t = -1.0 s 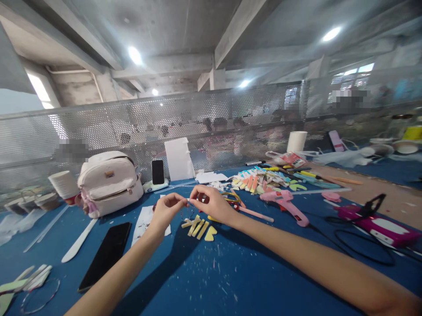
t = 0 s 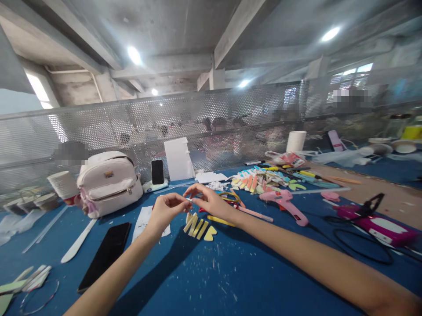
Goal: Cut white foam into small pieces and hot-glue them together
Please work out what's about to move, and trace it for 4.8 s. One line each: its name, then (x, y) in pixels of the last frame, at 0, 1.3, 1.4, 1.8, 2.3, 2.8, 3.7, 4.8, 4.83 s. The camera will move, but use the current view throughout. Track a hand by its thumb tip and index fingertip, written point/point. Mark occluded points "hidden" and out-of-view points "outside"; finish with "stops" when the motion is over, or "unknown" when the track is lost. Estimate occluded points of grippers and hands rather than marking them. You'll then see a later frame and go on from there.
right hand: (191, 200)/(187, 196) (189, 200)/(191, 201) (189, 198)/(190, 200) (188, 202)/(188, 201) (190, 204)/(190, 203) (189, 203)/(191, 200) (192, 200)/(192, 199) (206, 215)/(203, 219) (215, 222)/(212, 225)

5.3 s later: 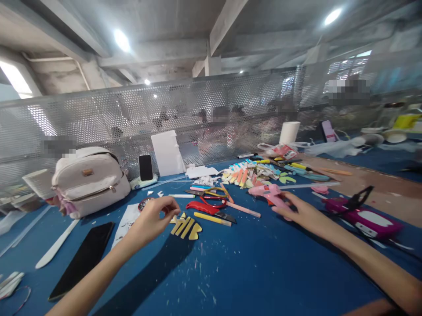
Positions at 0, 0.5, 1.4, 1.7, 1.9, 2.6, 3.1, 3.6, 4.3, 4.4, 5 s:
pink hot glue gun: (271, 195) (255, 197) (217, 202) (217, 201) stops

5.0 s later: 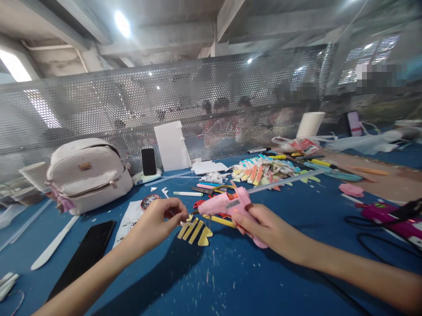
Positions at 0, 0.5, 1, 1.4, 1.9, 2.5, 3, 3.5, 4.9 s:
pink hot glue gun: (234, 207) (236, 206) (240, 214) (249, 223) (235, 246) (236, 244) (236, 243) (236, 244) (237, 241)
left hand: (183, 215)/(186, 222) (183, 214)/(183, 221) (189, 210)/(182, 217) (187, 207)/(180, 216) (192, 211)/(184, 220) stops
right hand: (230, 211)/(242, 231) (234, 208)/(241, 229) (241, 221)/(239, 225) (244, 230)/(241, 228) (243, 241)/(232, 236) (242, 239)/(235, 238) (243, 238)/(238, 239) (244, 239)/(239, 241) (240, 234)/(239, 239)

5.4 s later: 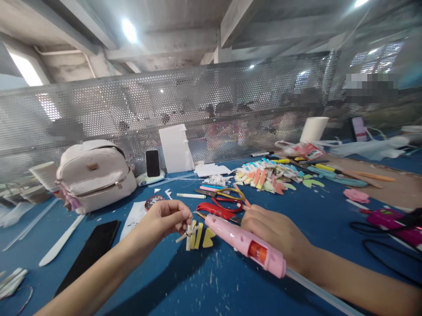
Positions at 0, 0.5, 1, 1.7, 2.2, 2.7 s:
yellow foam fishbone ornament: (197, 235) (197, 235) (197, 235) (197, 235) (195, 236) (193, 246)
pink hot glue gun: (243, 241) (240, 243) (242, 246) (243, 237) (268, 192) (292, 200)
left hand: (196, 212)/(189, 220) (196, 211)/(189, 220) (195, 211)/(188, 219) (193, 213)/(188, 223) (183, 210)/(177, 220) (177, 220)/(172, 230)
right hand: (246, 236)/(246, 242) (246, 238)/(243, 242) (249, 245)/(246, 246) (243, 234)/(246, 240) (267, 200)/(270, 202) (285, 206)/(300, 218)

